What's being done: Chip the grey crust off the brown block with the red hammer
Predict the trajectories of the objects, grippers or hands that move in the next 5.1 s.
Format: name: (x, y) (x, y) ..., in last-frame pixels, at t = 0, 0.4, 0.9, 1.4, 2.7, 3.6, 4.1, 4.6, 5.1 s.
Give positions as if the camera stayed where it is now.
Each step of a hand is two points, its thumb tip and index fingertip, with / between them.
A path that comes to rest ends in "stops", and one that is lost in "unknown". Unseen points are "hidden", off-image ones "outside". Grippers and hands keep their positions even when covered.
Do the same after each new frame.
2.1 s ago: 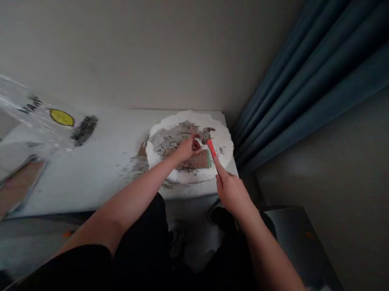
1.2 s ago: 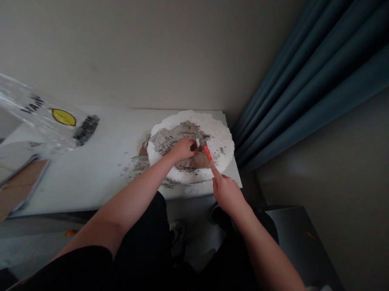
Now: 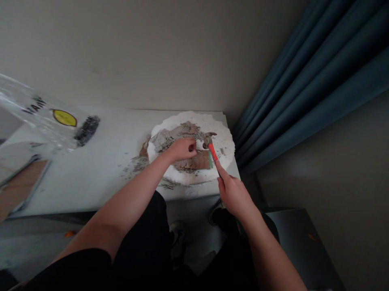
left hand: (194, 152)/(193, 153) (188, 141)/(188, 142) (192, 148)/(192, 149) (204, 149)/(203, 149) stops

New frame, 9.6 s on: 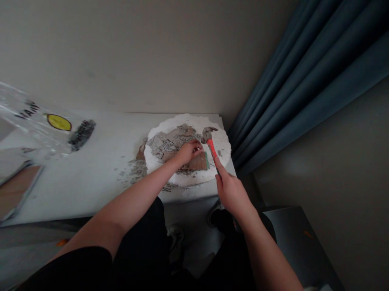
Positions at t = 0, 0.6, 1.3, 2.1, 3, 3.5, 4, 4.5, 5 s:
red-handled claw hammer: (215, 157) (213, 160) (213, 161) (213, 163) (219, 166) (220, 169) stops
left hand: (203, 151)/(201, 153) (203, 152)/(201, 153) (203, 152)/(200, 154) (191, 146)/(197, 143) (195, 148)/(195, 150) (194, 138)/(192, 141) (202, 149)/(201, 150) stops

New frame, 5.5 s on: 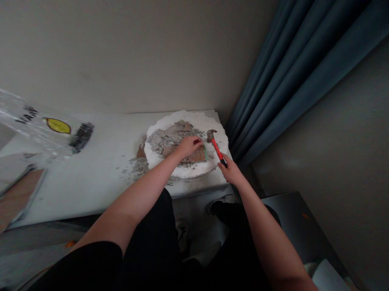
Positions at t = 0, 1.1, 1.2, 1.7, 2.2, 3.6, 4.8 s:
left hand: (203, 144)/(201, 145) (203, 144)/(201, 146) (204, 144)/(201, 146) (204, 144)/(201, 146) (203, 145)/(201, 146) (203, 146)/(201, 147) (190, 138)/(194, 136)

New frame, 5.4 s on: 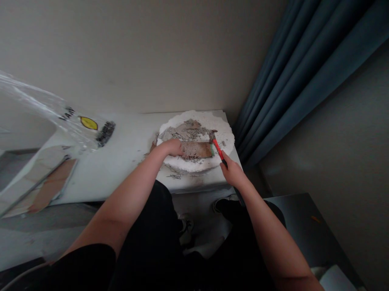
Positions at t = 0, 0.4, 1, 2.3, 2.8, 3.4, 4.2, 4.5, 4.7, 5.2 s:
red-handled claw hammer: (222, 159) (230, 157) (230, 157) (230, 157) (230, 156) (229, 156) (224, 152) stops
left hand: (181, 155)/(176, 154) (204, 143)/(203, 143) (211, 142)/(208, 140) (210, 141)/(208, 139) (210, 141)/(208, 139) (210, 141)/(208, 139) (210, 142)/(209, 132) stops
right hand: (221, 165)/(221, 150) (228, 162)/(228, 149) (228, 162)/(229, 149) (227, 163)/(228, 149) (228, 163)/(228, 149) (227, 162)/(228, 149) (223, 158)/(223, 142) stops

